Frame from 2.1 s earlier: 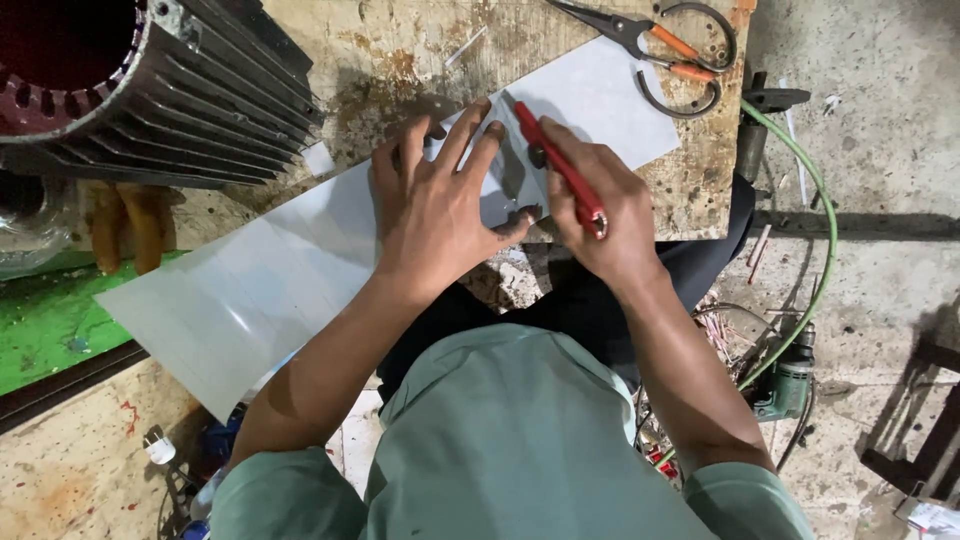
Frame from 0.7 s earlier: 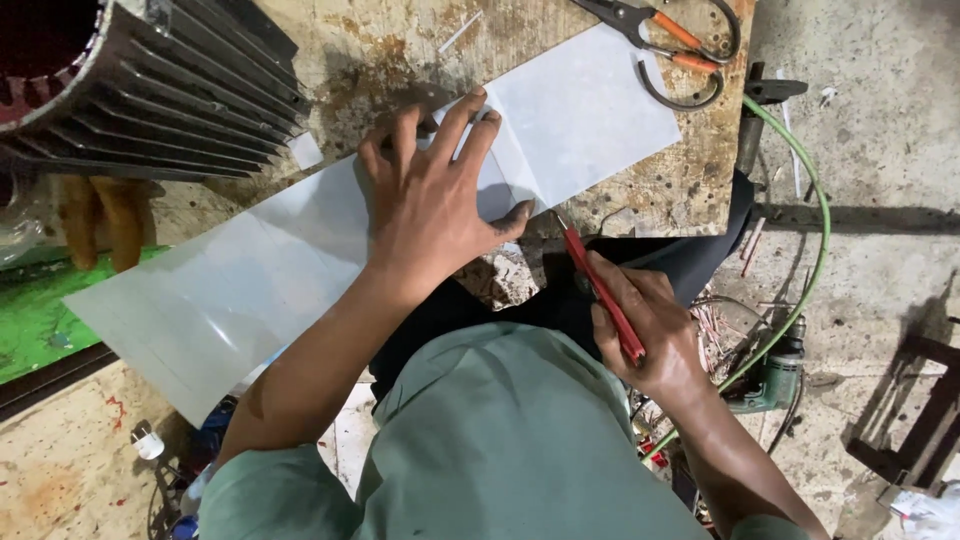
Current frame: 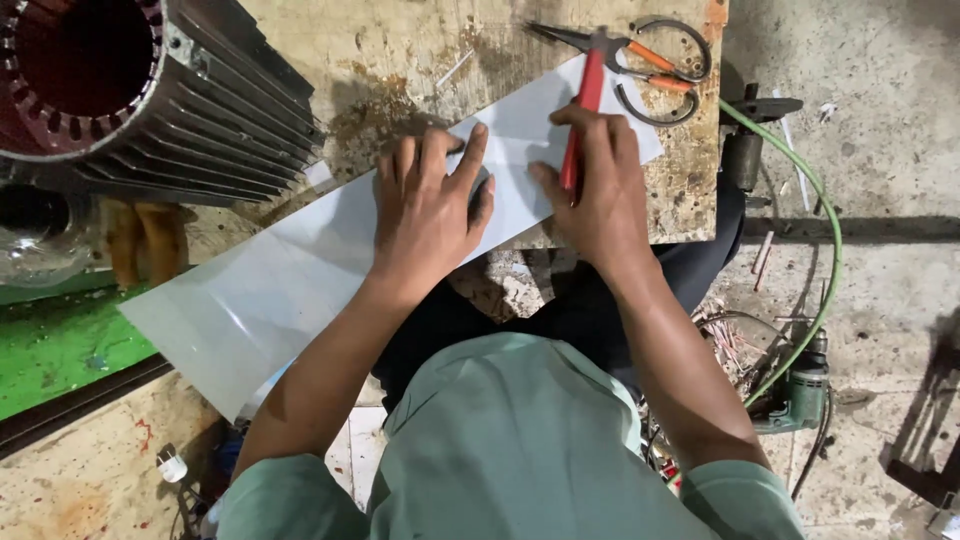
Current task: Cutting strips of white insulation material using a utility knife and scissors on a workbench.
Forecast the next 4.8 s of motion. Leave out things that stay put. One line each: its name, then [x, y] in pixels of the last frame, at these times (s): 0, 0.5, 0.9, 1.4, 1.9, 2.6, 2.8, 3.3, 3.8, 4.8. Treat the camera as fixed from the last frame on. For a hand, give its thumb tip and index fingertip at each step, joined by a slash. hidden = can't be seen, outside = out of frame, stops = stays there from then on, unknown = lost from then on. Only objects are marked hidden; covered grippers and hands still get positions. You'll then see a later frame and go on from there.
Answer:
red utility knife: [583, 112] [587, 99] [596, 109] [588, 110] [587, 112] [589, 113] [591, 113] [587, 114] [622, 120] [560, 152]
small white insulation strip: [507, 162] [526, 126] [535, 152] [527, 152] [524, 156] [526, 162] [526, 161] [523, 157] [528, 162] [520, 164]
left hand: [489, 180]/[483, 134] [517, 181]/[521, 154] [502, 166]/[524, 135] [488, 167]/[512, 148] [482, 165]/[506, 152] [490, 170]/[505, 142] [487, 169]/[506, 141] [509, 168]/[505, 146] [541, 200]/[509, 137] [544, 227]/[499, 133]
right hand: [530, 169]/[556, 117] [529, 157]/[566, 99] [555, 191]/[567, 121] [546, 199]/[559, 121] [546, 201]/[559, 124] [540, 201]/[563, 126] [541, 202]/[564, 123] [540, 204]/[562, 126] [562, 211]/[605, 112] [559, 158]/[554, 118]

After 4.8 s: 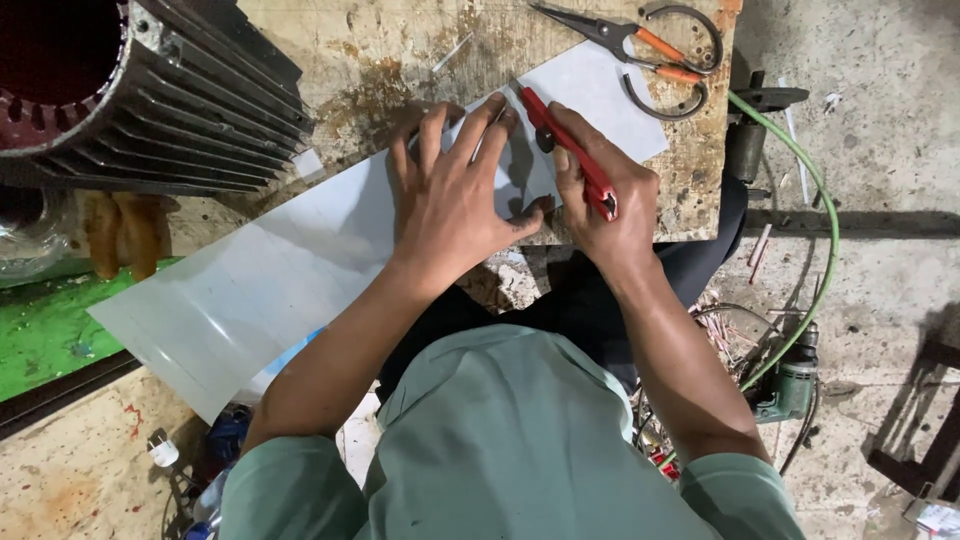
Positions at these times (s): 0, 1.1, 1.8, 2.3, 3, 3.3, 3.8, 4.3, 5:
red utility knife: [564, 148] [617, 270] [620, 170] [598, 118] [581, 112] [602, 113] [575, 130] [550, 136] [590, 145]
long white insulation sheet: [357, 237] [362, 234] [355, 234] [333, 235] [329, 230] [330, 224] [338, 234] [353, 217] [334, 236]
small white insulation strip: [521, 158] [527, 155] [523, 155] [517, 164] [535, 137] [568, 130] [544, 144] [530, 178] [529, 156]
left hand: [544, 223]/[500, 124] [547, 207]/[508, 114] [523, 183]/[505, 120] [488, 172]/[479, 127] [518, 171]/[517, 104] [526, 213]/[524, 123] [554, 201]/[521, 92] [517, 190]/[526, 156] [512, 195]/[529, 145]
right hand: [562, 155]/[558, 112] [619, 279]/[618, 238] [603, 193]/[613, 145] [551, 134]/[589, 102] [552, 141]/[573, 104] [586, 144]/[597, 106] [554, 158]/[563, 128] [538, 173]/[539, 139] [549, 212]/[558, 174]

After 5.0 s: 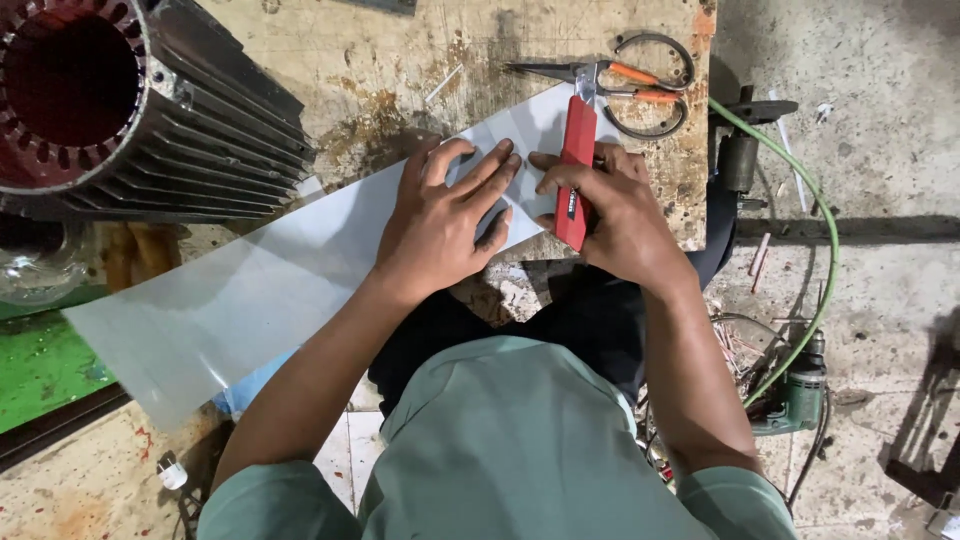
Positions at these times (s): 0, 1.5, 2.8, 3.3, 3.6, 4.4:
red utility knife: [576, 165] [621, 159] [560, 200] [605, 286] [621, 292] [563, 136]
long white insulation sheet: [336, 258] [356, 249] [345, 253] [349, 251] [348, 252] [322, 262]
left hand: [505, 214]/[519, 167] [525, 213]/[507, 170] [536, 231]/[507, 149] [547, 222]/[509, 138] [549, 222]/[507, 140] [496, 239]/[504, 216]
right hand: [541, 229]/[547, 193] [600, 194]/[592, 142] [554, 212]/[548, 167] [604, 300]/[606, 262] [621, 307]/[632, 270] [525, 162]/[546, 138]

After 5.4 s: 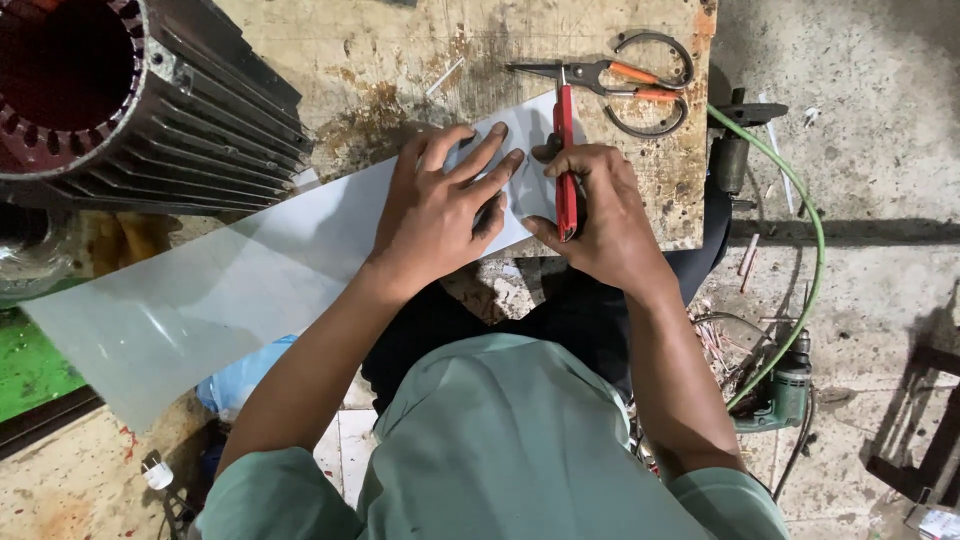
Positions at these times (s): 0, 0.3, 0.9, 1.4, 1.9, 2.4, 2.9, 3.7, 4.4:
red utility knife: [566, 156] [564, 158] [564, 158] [570, 158] [568, 160] [576, 182] [547, 182] [543, 192] [588, 293]
left hand: [498, 199]/[518, 163] [501, 202]/[508, 170] [501, 196]/[509, 170] [502, 195]/[510, 166] [510, 204]/[510, 160] [517, 230]/[504, 163] [516, 231]/[498, 161] [514, 237]/[502, 158] [524, 221]/[506, 151]
right hand: [530, 224]/[553, 176] [529, 229]/[549, 178] [530, 230]/[548, 176] [544, 229]/[561, 177] [540, 229]/[558, 179] [581, 219]/[586, 136] [539, 193]/[544, 136] [540, 210]/[538, 157] [586, 312]/[585, 265]

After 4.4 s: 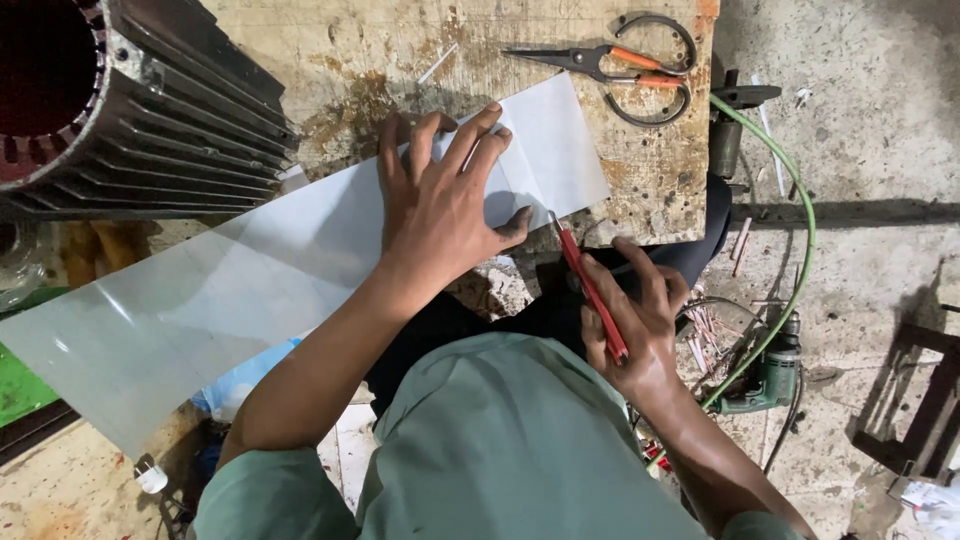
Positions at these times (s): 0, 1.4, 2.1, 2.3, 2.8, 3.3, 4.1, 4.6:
red utility knife: [591, 289] [586, 135] [586, 137] [586, 136] [587, 140] [608, 152] [558, 165] [556, 180]
small white insulation strip: [514, 165] [529, 142] [529, 156] [528, 155] [529, 158] [525, 158] [523, 160] [520, 165]
left hand: [523, 216]/[503, 142] [508, 224]/[529, 153] [500, 194]/[518, 149] [497, 191]/[516, 146] [524, 192]/[514, 148] [529, 220]/[507, 151] [528, 236]/[510, 134] [522, 230]/[508, 137]
right hand: [589, 308]/[588, 261] [553, 177]/[554, 157] [542, 213]/[557, 169] [541, 210]/[555, 168] [543, 214]/[556, 168] [607, 200]/[626, 133] [556, 190]/[552, 140] [561, 204]/[556, 155]

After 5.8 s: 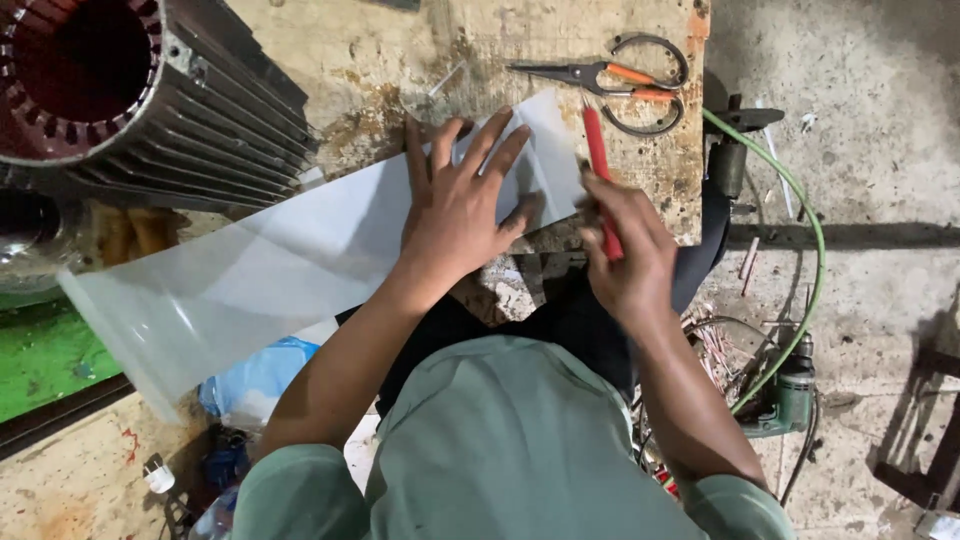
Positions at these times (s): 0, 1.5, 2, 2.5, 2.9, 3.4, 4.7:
red utility knife: [600, 177] [613, 131] [608, 131] [608, 131] [640, 151] [597, 157] [604, 247]
long white insulation sheet: [324, 252] [369, 217] stops
small white insulation strip: [528, 168] [552, 160] stops
left hand: [536, 202]/[526, 128] [528, 221]/[552, 161] [517, 207]/[546, 154] [525, 198]/[540, 157] [548, 192]/[536, 156] [555, 206]/[540, 125] [560, 210]/[539, 132]
right hand: [577, 227]/[589, 181] [571, 198]/[597, 136] [563, 208]/[593, 139] [564, 206]/[596, 139] [632, 182]/[641, 152] [599, 177]/[610, 136] [610, 271]/[616, 228]

